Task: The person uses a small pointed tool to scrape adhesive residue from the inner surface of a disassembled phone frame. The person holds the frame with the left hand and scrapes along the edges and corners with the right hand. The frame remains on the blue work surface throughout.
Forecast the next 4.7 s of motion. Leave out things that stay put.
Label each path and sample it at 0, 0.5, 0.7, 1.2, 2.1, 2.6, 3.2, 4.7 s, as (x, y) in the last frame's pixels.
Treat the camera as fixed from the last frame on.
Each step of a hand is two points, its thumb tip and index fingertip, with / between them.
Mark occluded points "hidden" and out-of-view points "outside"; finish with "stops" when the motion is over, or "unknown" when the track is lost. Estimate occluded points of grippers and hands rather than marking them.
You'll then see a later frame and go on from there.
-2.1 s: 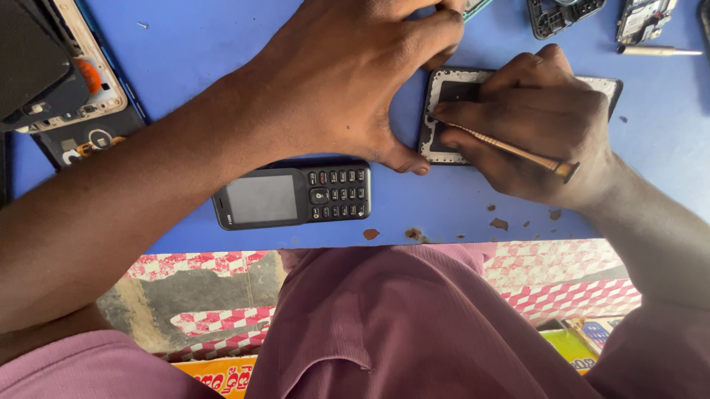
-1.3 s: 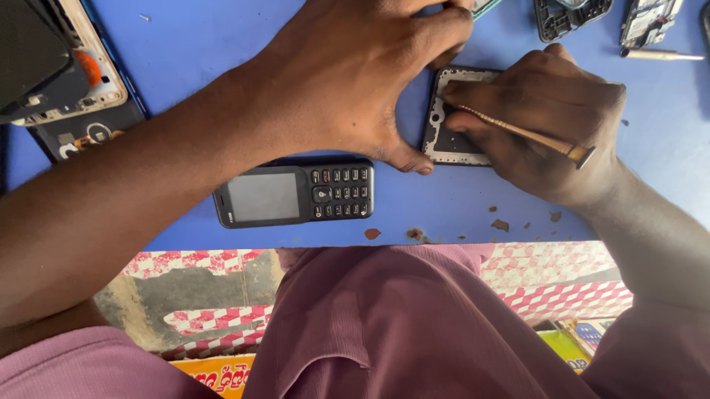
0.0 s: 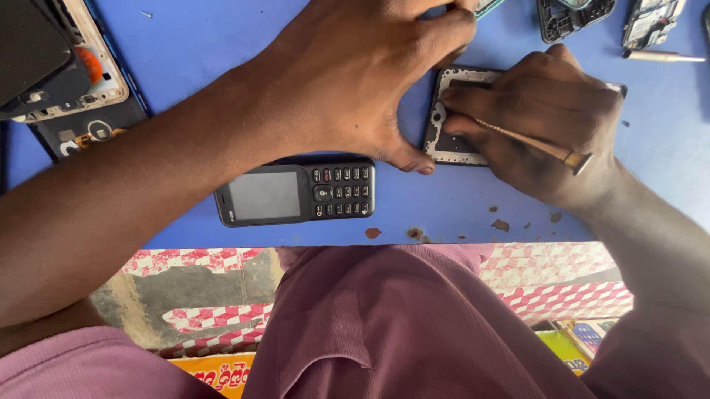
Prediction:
right hand: (443, 129)/(461, 104) (439, 143)/(457, 114) (450, 118)/(459, 95) (450, 121)/(463, 97) (439, 142)/(452, 108) (439, 145)/(453, 112) (439, 149)/(450, 118) (441, 133)/(456, 98)

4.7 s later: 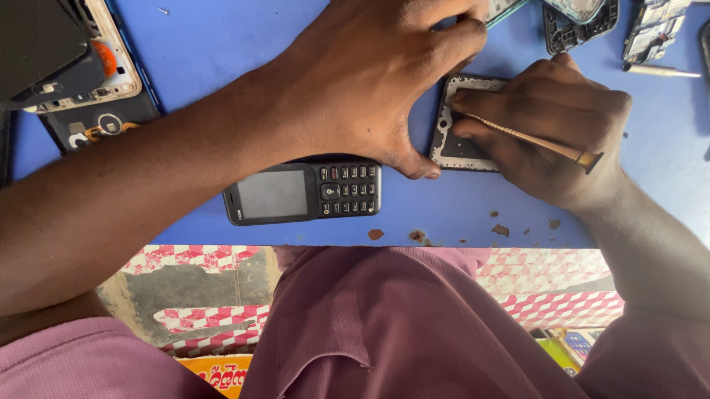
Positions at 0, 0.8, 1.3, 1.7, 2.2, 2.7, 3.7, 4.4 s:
black and silver phone frame: (528, 126) (526, 128) (525, 128) (524, 128) (525, 128) (525, 132) (525, 128) (545, 106)
copper-colored precision screwdriver: (526, 136) (520, 151) (521, 158) (519, 169) (521, 165) (523, 167) (517, 167) (628, 134)
left hand: (424, 171)/(470, 47) (425, 172)/(470, 46) (425, 171)/(468, 47) (425, 170)/(461, 48) (426, 169)/(464, 46) (424, 173)/(464, 49) (421, 171)/(459, 51) (430, 116)/(493, 3)
right hand: (447, 136)/(465, 102) (448, 152)/(455, 124) (442, 160)/(453, 130) (441, 172)/(451, 146) (445, 169)/(453, 145) (439, 166)/(451, 142) (435, 161)/(449, 140) (559, 126)/(567, 93)

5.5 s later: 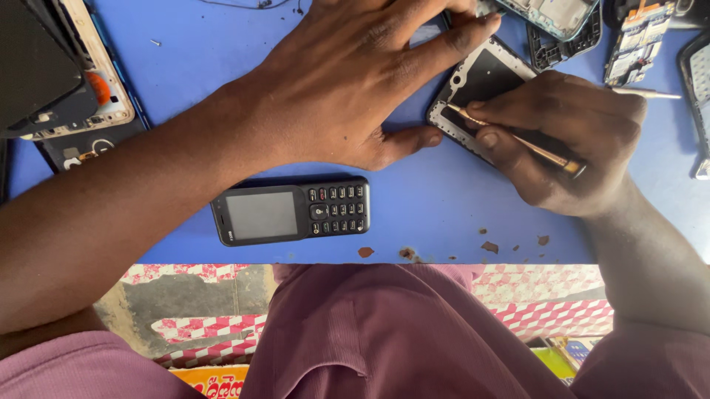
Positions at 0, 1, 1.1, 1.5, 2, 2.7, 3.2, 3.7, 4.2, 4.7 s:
copper-colored precision screwdriver: (517, 139) (510, 140) (512, 142) (511, 142) (516, 128) (513, 132) (517, 128) (516, 129) (510, 141) (503, 151)
left hand: (430, 138)/(484, 24) (424, 133)/(484, 26) (424, 135)/(482, 25) (423, 134)/(480, 28) (427, 139)/(484, 22) (425, 136)/(484, 26) (428, 135)/(489, 25) (426, 132)/(484, 28) (413, 133)/(499, 35) (446, 88)/(478, 48)
right hand: (477, 127)/(476, 104) (468, 135)/(468, 122) (470, 134)/(470, 121) (466, 144)/(470, 129) (478, 116)/(479, 105) (476, 118)/(476, 106) (471, 119)/(473, 104) (476, 122)/(480, 110) (472, 138)/(476, 124) (464, 153)/(466, 139)

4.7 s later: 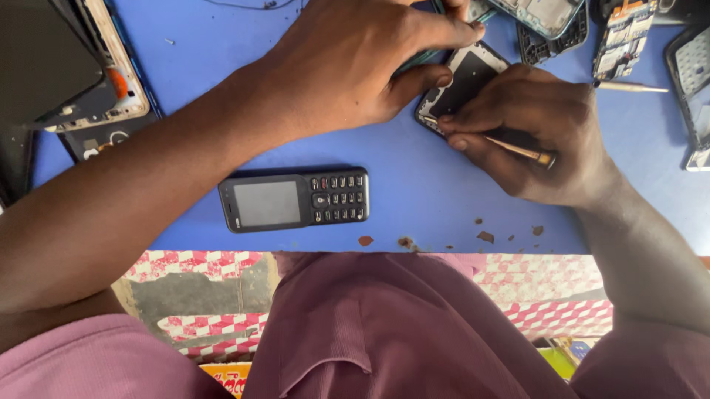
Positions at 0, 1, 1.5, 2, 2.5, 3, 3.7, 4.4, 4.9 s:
copper-colored precision screwdriver: (491, 141) (473, 143) (472, 142) (475, 135) (482, 129) (481, 131) (485, 128) (482, 132) (475, 143)
right hand: (455, 144)/(457, 130) (437, 134)/(436, 118) (439, 136)/(442, 122) (440, 125)/(444, 111) (449, 113)/(457, 107) (450, 110)/(461, 104) (453, 110)/(463, 104) (447, 113)/(456, 105) (445, 129)/(450, 119)

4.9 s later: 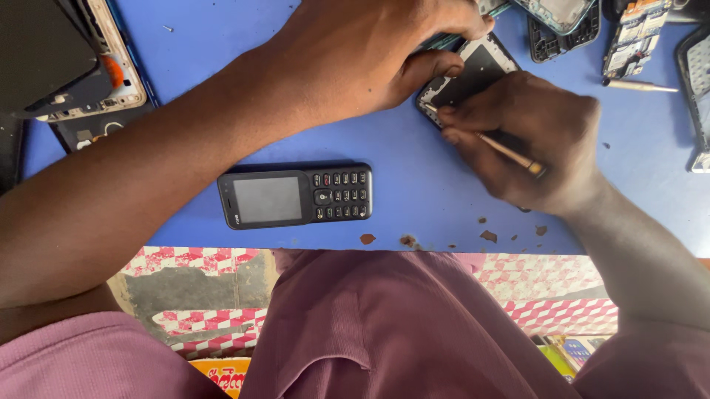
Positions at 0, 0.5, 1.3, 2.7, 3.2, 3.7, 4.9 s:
copper-colored precision screwdriver: (486, 139) (490, 138) (495, 138) (505, 138) (492, 134) (496, 137) (495, 145)
left hand: (457, 69)/(471, 27) (457, 74)/(474, 28) (453, 63)/(474, 30) (449, 59)/(470, 25) (450, 57)/(464, 25) (452, 69)/(465, 34) (454, 77)/(466, 34)
right hand: (455, 123)/(460, 113) (454, 135)/(458, 122) (455, 132)/(459, 121) (459, 133)/(464, 120) (455, 134)/(459, 119) (456, 137)/(462, 122) (452, 144)/(459, 133)

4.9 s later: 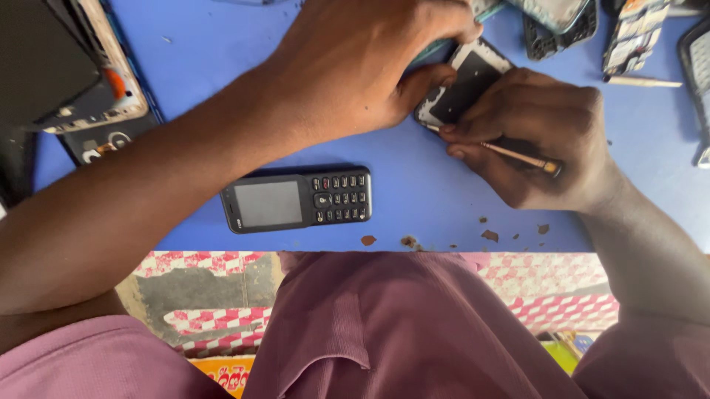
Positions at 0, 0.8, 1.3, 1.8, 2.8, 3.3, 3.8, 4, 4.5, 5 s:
copper-colored precision screwdriver: (494, 147) (490, 149) (490, 148) (486, 148) (488, 146) (486, 145) (483, 141) (483, 142) (514, 139) (505, 141)
left hand: (452, 80)/(463, 38) (446, 78)/(450, 40) (446, 78)/(460, 39) (452, 78)/(464, 40) (451, 78)/(461, 40) (447, 75)/(460, 38) (444, 71)/(459, 35) (440, 71)/(459, 41) (446, 75)/(462, 32) (447, 74)/(464, 32)

